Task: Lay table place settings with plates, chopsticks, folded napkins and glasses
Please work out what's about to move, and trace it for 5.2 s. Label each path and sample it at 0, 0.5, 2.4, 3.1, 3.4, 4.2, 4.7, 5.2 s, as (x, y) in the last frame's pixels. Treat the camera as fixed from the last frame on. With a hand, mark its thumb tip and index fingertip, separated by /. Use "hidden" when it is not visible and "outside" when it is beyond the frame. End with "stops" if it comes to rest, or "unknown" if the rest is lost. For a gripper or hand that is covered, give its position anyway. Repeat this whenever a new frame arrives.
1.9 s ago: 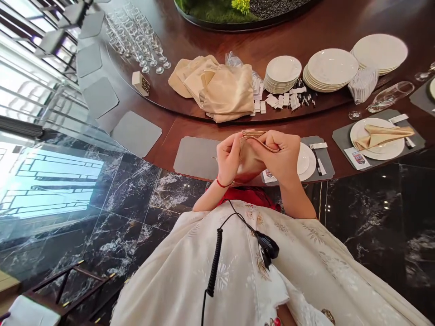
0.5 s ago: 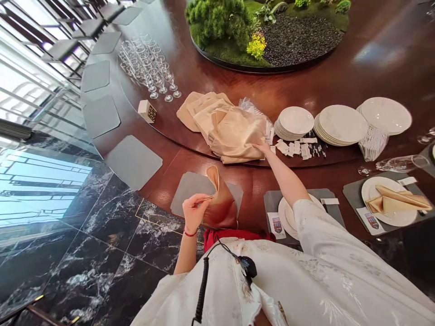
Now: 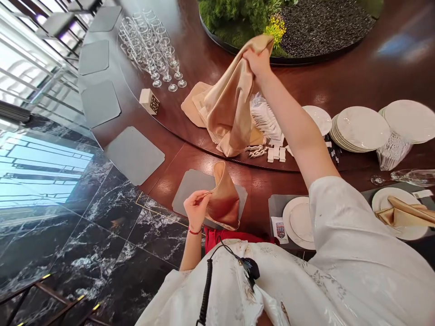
gold satin napkin: (224, 197) (221, 205) (244, 207) (244, 190) (243, 189) (243, 189) (244, 189) (245, 193)
gold satin napkin: (232, 100) (235, 122) (242, 147) stops
left hand: (209, 193)/(208, 194) (212, 194)/(210, 196) (209, 180)/(201, 177) (231, 227)/(229, 227) (237, 231)/(233, 224) (228, 224)/(228, 224) (231, 224)/(230, 225) (230, 230)/(229, 229)
right hand: (234, 83)/(244, 80) (240, 148)/(242, 138) (279, 179)/(285, 176) (271, 220)/(264, 216) (269, 218)/(265, 219) (267, 226)/(265, 224) (269, 222)/(270, 218) (271, 231)/(270, 226)

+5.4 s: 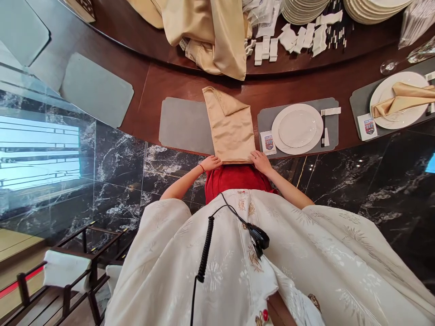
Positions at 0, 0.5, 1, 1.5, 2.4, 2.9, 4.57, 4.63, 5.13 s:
gold satin napkin: (230, 128) (229, 127) (236, 136) (248, 149) (231, 90) (235, 111) (227, 103) (226, 82) (218, 100)
left hand: (220, 165)/(219, 166) (222, 152)/(217, 154) (179, 120)/(178, 115) (232, 141)/(228, 146) (190, 53)/(186, 53) (193, 140)/(201, 137) (182, 86)/(187, 89) (168, 58)/(175, 58) (186, 134)/(190, 135)
right hand: (254, 161)/(249, 158) (248, 163)/(240, 159) (281, 138)/(283, 136) (269, 140)/(271, 140) (281, 40)/(289, 24) (280, 125)/(280, 123) (266, 68)/(266, 77) (272, 33)/(267, 46) (265, 122)/(262, 121)

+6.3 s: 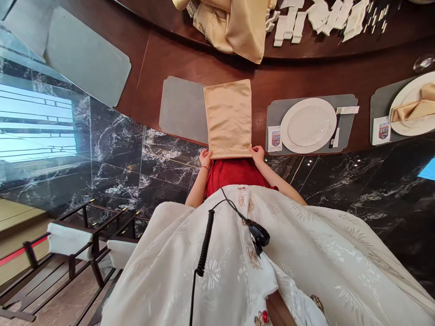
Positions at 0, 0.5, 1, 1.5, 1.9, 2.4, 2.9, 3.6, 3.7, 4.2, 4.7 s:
gold satin napkin: (229, 119) (229, 113) (228, 125) (228, 131) (224, 132) (221, 141) (220, 145) (255, 154) (256, 156) (254, 152) (243, 143)
left hand: (214, 149)/(210, 150) (206, 136)/(202, 139) (211, 139)/(210, 143) (214, 146)/(213, 149) (203, 138)/(202, 141) (204, 139)/(204, 143) (214, 139)/(218, 142) (249, 151)/(253, 148) (252, 152)/(254, 142) (250, 144)/(249, 133) (242, 139)/(239, 138)
right hand: (248, 146)/(252, 149) (251, 137)/(254, 138) (249, 136)/(249, 139) (246, 140)/(250, 141) (244, 144)/(247, 143) (237, 139)/(238, 143) (236, 148)/(240, 145) (249, 136)/(249, 141) (256, 141)/(257, 146) (255, 137)/(256, 138) (245, 148)/(249, 148)

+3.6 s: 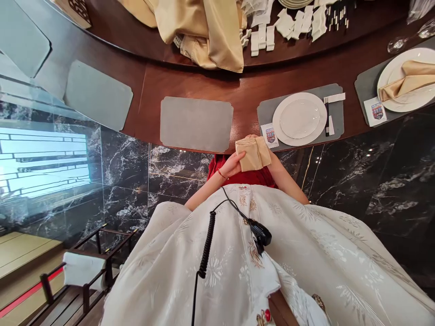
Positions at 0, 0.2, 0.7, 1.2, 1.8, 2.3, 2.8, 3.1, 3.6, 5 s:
gold satin napkin: (253, 153) (254, 154) (253, 149) (243, 145) (240, 151) (240, 148) (245, 149) (247, 150) (298, 136) (296, 121)
left hand: (246, 150)/(250, 147) (249, 150)/(250, 141) (246, 144)/(244, 134) (240, 142)/(237, 142) (241, 150)/(241, 152) (245, 147)/(244, 147) (241, 141)/(245, 138) (239, 152)/(238, 145) (289, 138)/(288, 133) (264, 128)/(264, 122)
right hand: (245, 137)/(245, 142) (251, 139)/(254, 144) (249, 136)/(251, 137) (244, 150)/(248, 150) (243, 153)/(242, 146) (239, 154)/(234, 148) (245, 160)/(246, 155) (245, 150)/(248, 145) unknown

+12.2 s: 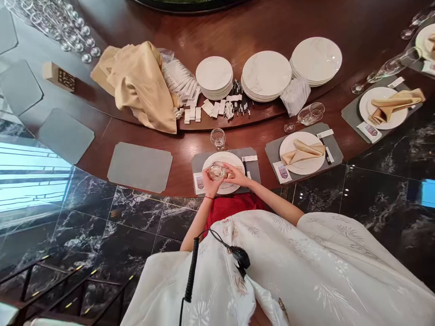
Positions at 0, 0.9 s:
small clear glass: (217, 171) (241, 140)
left hand: (224, 175)/(210, 168) (206, 193)/(200, 189)
right hand: (223, 179)/(221, 164) (241, 150)/(251, 137)

